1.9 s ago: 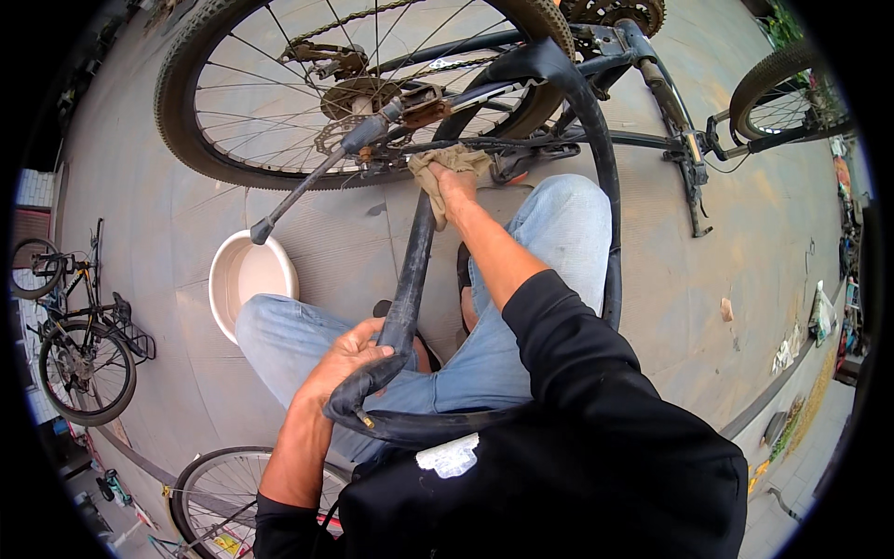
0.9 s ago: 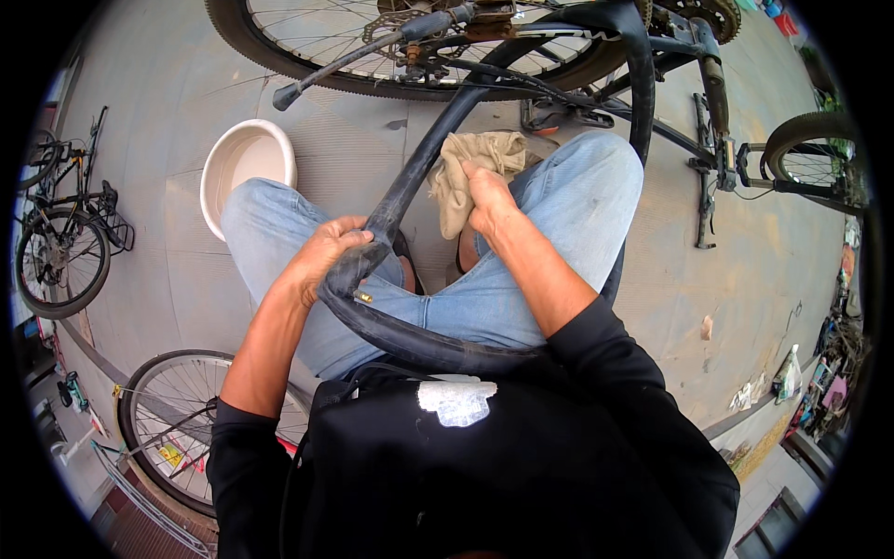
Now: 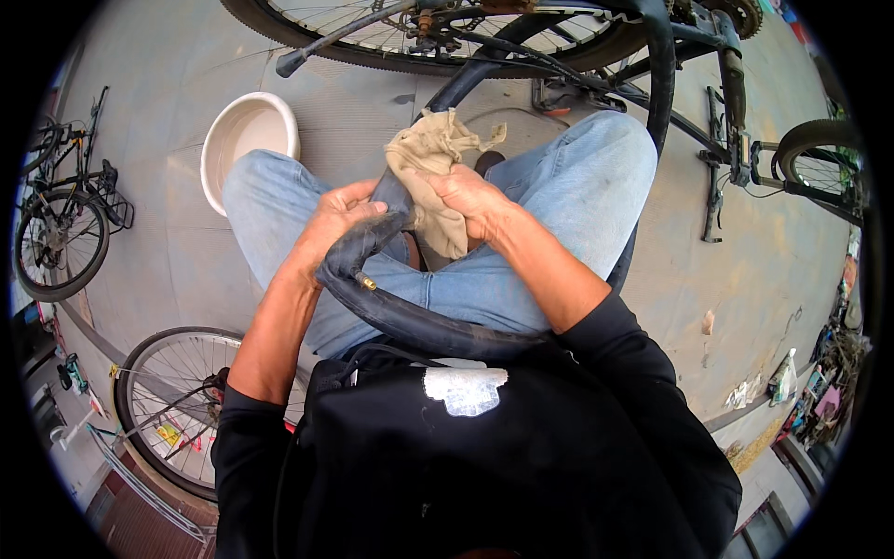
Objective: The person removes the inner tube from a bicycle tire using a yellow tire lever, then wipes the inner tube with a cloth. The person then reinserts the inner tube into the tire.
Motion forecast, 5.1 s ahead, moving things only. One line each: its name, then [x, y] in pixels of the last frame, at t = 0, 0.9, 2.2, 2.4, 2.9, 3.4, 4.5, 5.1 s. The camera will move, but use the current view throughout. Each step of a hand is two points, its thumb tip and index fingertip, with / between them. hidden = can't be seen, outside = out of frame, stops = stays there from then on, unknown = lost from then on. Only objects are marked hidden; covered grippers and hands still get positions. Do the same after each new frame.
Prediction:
black rubber inner tube: [391, 196] [400, 187] [391, 197] [358, 221] [393, 152] [394, 150] [414, 156] [378, 174]
beige cloth rag: [433, 165] [442, 161] [440, 136] [410, 174] [706, 152] [656, 139] hidden hidden
left hand: [391, 207]/[399, 190] [393, 200]/[408, 181] [375, 216]/[383, 200] [370, 190]/[363, 171] [380, 188]/[374, 168] [388, 181]/[377, 165] [391, 198]/[398, 188] [354, 212]/[366, 204]
right hand: [412, 157]/[405, 169] [413, 169]/[403, 168] [412, 136]/[407, 138] [390, 182]/[386, 179] [680, 146]/[690, 137] [633, 151]/[630, 144] unknown

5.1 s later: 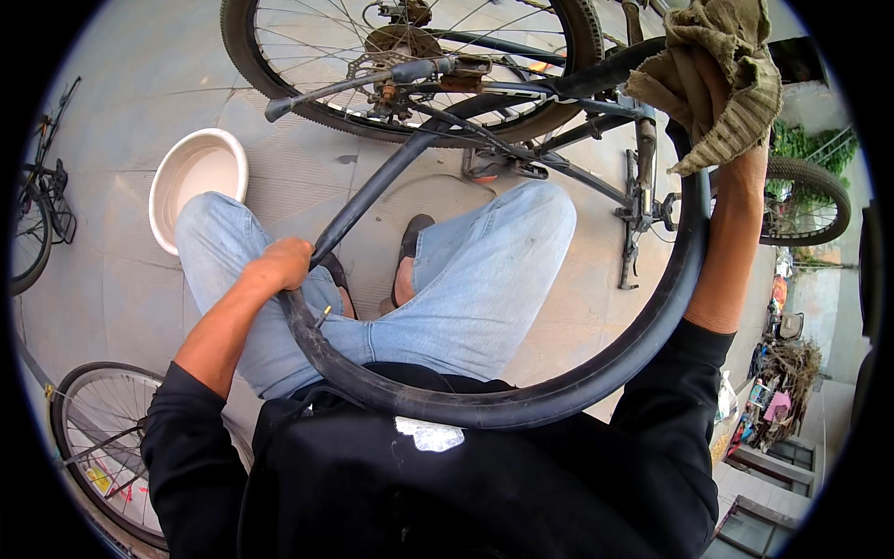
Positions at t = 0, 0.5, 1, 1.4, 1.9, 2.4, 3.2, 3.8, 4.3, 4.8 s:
black rubber inner tube: [342, 226] [348, 250] [351, 253] [349, 253] [350, 232] [351, 233] [315, 243] [379, 262] [266, 151] [322, 62]
beige cloth rag: [710, 81] [484, 170] [436, 141] [434, 153] [410, 167] [427, 170] [390, 223] stops
left hand: [300, 264]/[310, 258] [299, 290]/[313, 264] [316, 306]/[322, 280] [317, 304]/[322, 278] [324, 282]/[323, 262] [337, 278]/[334, 258] [358, 356]/[364, 324] [291, 276]/[297, 229] [223, 58]/[199, 52] [247, 19]/[216, 15]
right hand: [708, 75]/[713, 49] [527, 188]/[523, 151] [447, 160]/[444, 131] [452, 168]/[448, 147] [433, 181]/[433, 166] [421, 175]/[427, 171] [515, 278]/[521, 270] [543, 291]/[553, 270] unknown

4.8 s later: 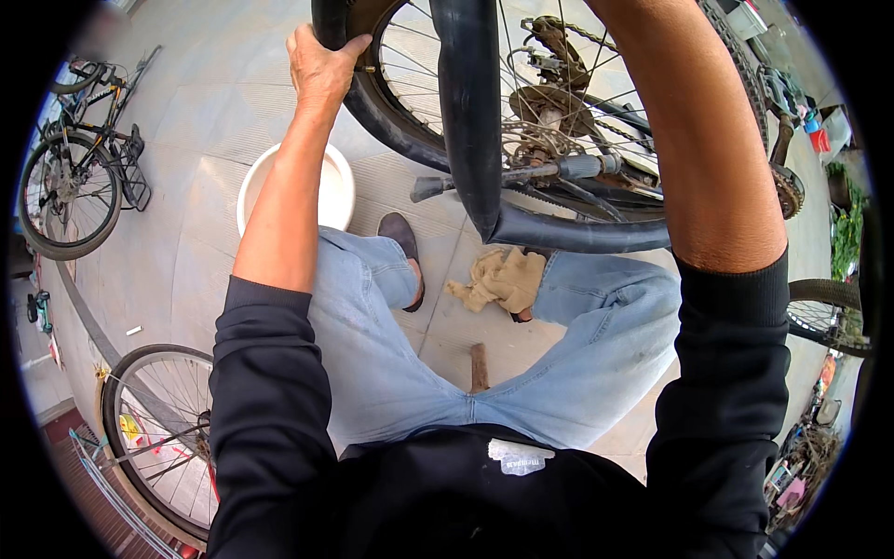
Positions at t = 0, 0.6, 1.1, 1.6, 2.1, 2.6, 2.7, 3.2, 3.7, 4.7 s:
black rubber inner tube: [472, 126] [441, 147] [392, 229] [387, 178] [417, 190] [412, 198] [411, 192] [409, 218] [418, 209] [432, 239]
left hand: [368, 37]/[327, 23] [356, 25]/[347, 20] [371, 93]/[359, 92] [379, 107]/[378, 116] [397, 125]/[412, 140] [404, 144]/[406, 125] [402, 140]/[404, 129] [427, 125]/[411, 123] [414, 127]/[404, 127] [436, 174]/[431, 166]
right hand: outside [741, 139]/[768, 127] [707, 58]/[709, 21] [445, 293]/[452, 291] [439, 195]/[452, 166] [456, 171]/[462, 153] [453, 174]/[461, 157] [451, 186]/[463, 167] [455, 178]/[464, 157] [462, 172]/[478, 178]

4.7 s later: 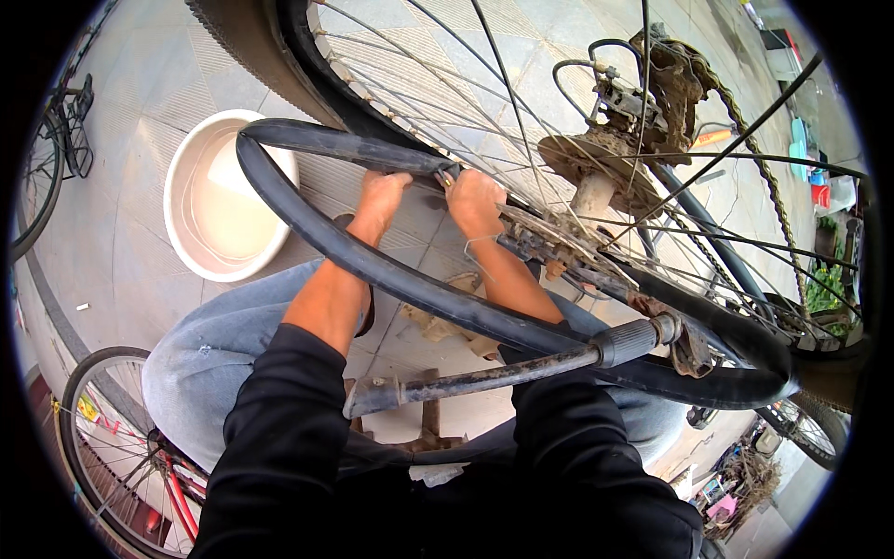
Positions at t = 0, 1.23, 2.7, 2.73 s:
black rubber inner tube: [391, 277] [473, 386] stops
left hand: [408, 177]/[404, 164] [395, 157]/[386, 139] [431, 253]/[420, 242] [437, 262]/[424, 247]
right hand: [442, 179]/[460, 189] [420, 334]/[420, 328] [492, 326]/[501, 323] [490, 330]/[500, 326]

